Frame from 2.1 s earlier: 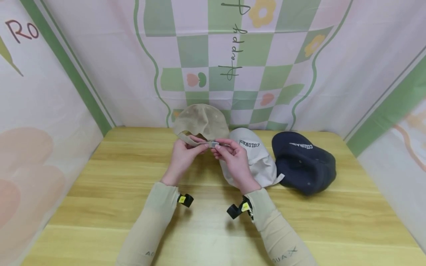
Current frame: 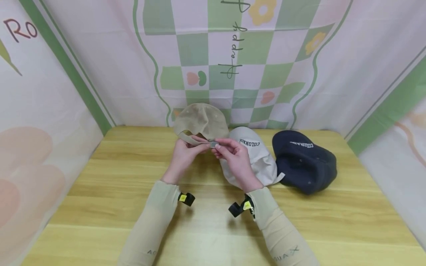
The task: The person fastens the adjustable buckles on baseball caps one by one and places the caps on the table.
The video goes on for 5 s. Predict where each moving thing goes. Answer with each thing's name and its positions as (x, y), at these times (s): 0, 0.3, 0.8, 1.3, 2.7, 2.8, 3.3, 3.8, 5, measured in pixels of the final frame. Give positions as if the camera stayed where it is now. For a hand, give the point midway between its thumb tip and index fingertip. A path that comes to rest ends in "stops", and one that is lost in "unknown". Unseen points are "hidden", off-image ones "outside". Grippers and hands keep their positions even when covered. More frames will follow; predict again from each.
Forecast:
left hand: (218, 143) (217, 142) (218, 143) (218, 143) (219, 142) (219, 142) (219, 141) (214, 136) (198, 130)
right hand: (224, 143) (224, 144) (224, 143) (226, 144) (230, 146) (231, 146) stops

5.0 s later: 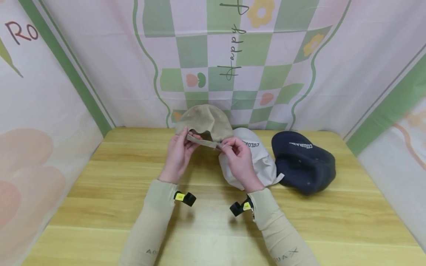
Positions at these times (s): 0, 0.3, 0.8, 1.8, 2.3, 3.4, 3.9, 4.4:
right hand: (233, 147) (236, 145) (236, 144) (227, 145) (231, 144) (214, 152) (220, 146) (225, 141)

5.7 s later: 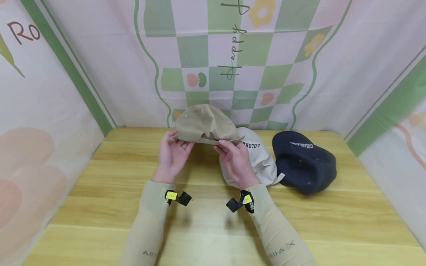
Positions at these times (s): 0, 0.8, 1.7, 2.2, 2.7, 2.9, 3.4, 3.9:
beige baseball cap: (206, 124) (206, 129) (204, 138) (203, 137) (201, 139) (199, 141) (190, 150) (186, 152)
left hand: (190, 128) (188, 129) (191, 131) (187, 131) (183, 130) (184, 133) (176, 136) (174, 135)
right hand: (230, 138) (236, 132) (241, 131) (241, 128) (238, 130) (235, 132) (225, 145) (220, 147)

